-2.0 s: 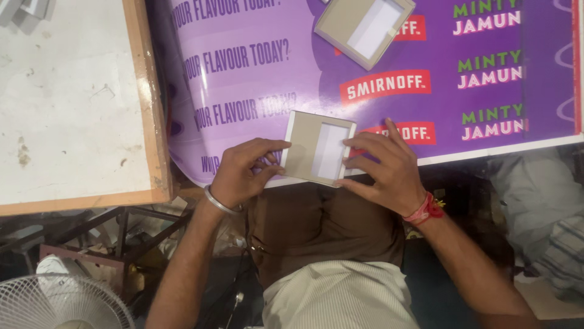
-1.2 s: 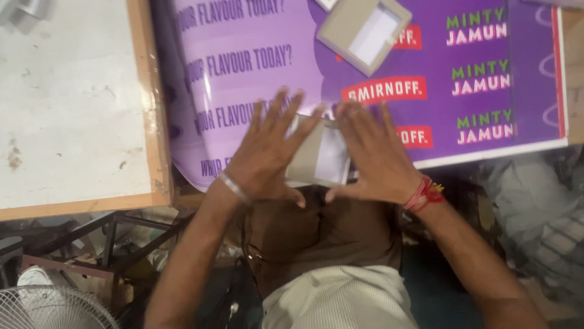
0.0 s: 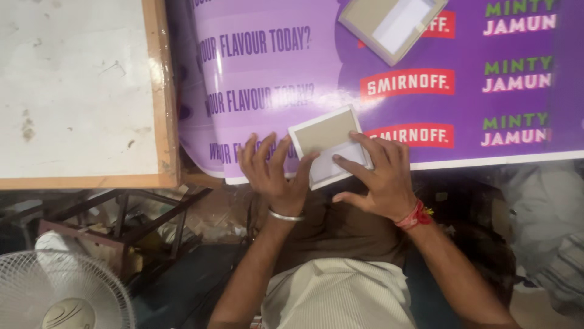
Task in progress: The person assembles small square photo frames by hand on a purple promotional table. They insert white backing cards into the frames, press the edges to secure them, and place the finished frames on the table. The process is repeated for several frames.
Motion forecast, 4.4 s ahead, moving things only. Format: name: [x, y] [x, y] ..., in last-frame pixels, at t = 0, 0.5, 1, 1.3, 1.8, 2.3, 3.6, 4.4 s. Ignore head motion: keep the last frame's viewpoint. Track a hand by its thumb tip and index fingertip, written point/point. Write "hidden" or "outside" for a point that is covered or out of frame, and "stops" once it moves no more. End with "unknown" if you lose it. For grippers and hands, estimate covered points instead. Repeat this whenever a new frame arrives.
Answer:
small square cardboard frame with white edges: [329, 147] [326, 137] [330, 141] [328, 131] [333, 151] [325, 144] [335, 168] hidden
left hand: [317, 154]/[286, 140] [317, 176]/[291, 160] [309, 199]/[312, 187] [307, 192]/[320, 177] [327, 190]/[301, 119] [322, 182]/[294, 116] [319, 206]/[318, 135] [359, 116]/[336, 37]
right hand: [335, 193]/[340, 159] [327, 177]/[336, 154] [326, 175]/[337, 152] [327, 175]/[338, 151] [348, 154]/[375, 105] [307, 127]/[318, 71] [353, 108]/[346, 91] [392, 114]/[391, 100]

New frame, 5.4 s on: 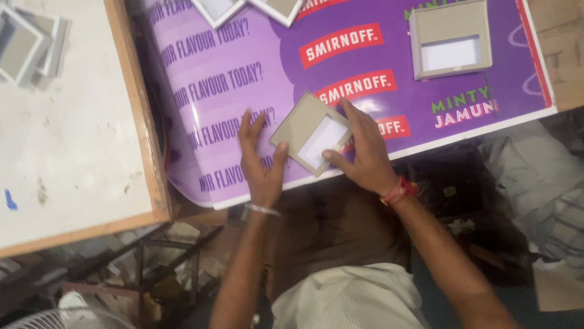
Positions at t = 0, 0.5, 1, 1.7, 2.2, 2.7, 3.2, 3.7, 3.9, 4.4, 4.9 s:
small square cardboard frame with white card: [312, 133] [310, 140] [324, 156] [332, 155] [336, 155] [328, 155] [326, 160] [321, 161] [318, 160] stops
left hand: [285, 141]/[251, 113] [324, 164]/[284, 107] [312, 189]/[277, 149] [307, 180]/[304, 171] [317, 181]/[310, 163] [303, 148]/[304, 123] [296, 136]/[298, 135] [287, 152]/[287, 142] [293, 154]/[290, 139] [294, 145]/[292, 126] [290, 147]/[291, 127]
right hand: [325, 151]/[347, 101] [291, 146]/[290, 116] [311, 159]/[302, 136] [340, 183]/[352, 148] [328, 198]/[350, 146] [333, 191]/[350, 150] [338, 193]/[352, 150] [339, 191]/[331, 139] [341, 191]/[325, 146] [354, 174]/[348, 136] [350, 182]/[340, 143]

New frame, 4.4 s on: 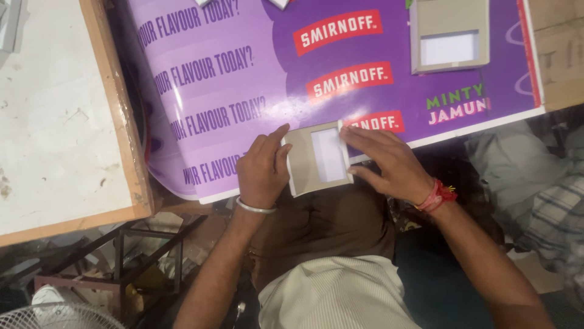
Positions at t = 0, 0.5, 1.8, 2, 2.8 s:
left hand: [288, 146]/[286, 126] [284, 148]/[285, 127] [311, 179]/[302, 131] [317, 175]/[302, 131] [304, 197]/[284, 181]
right hand: [352, 174]/[345, 135] [348, 182]/[337, 142] [334, 183]/[317, 136] [338, 165]/[316, 134] [336, 135]/[322, 116]

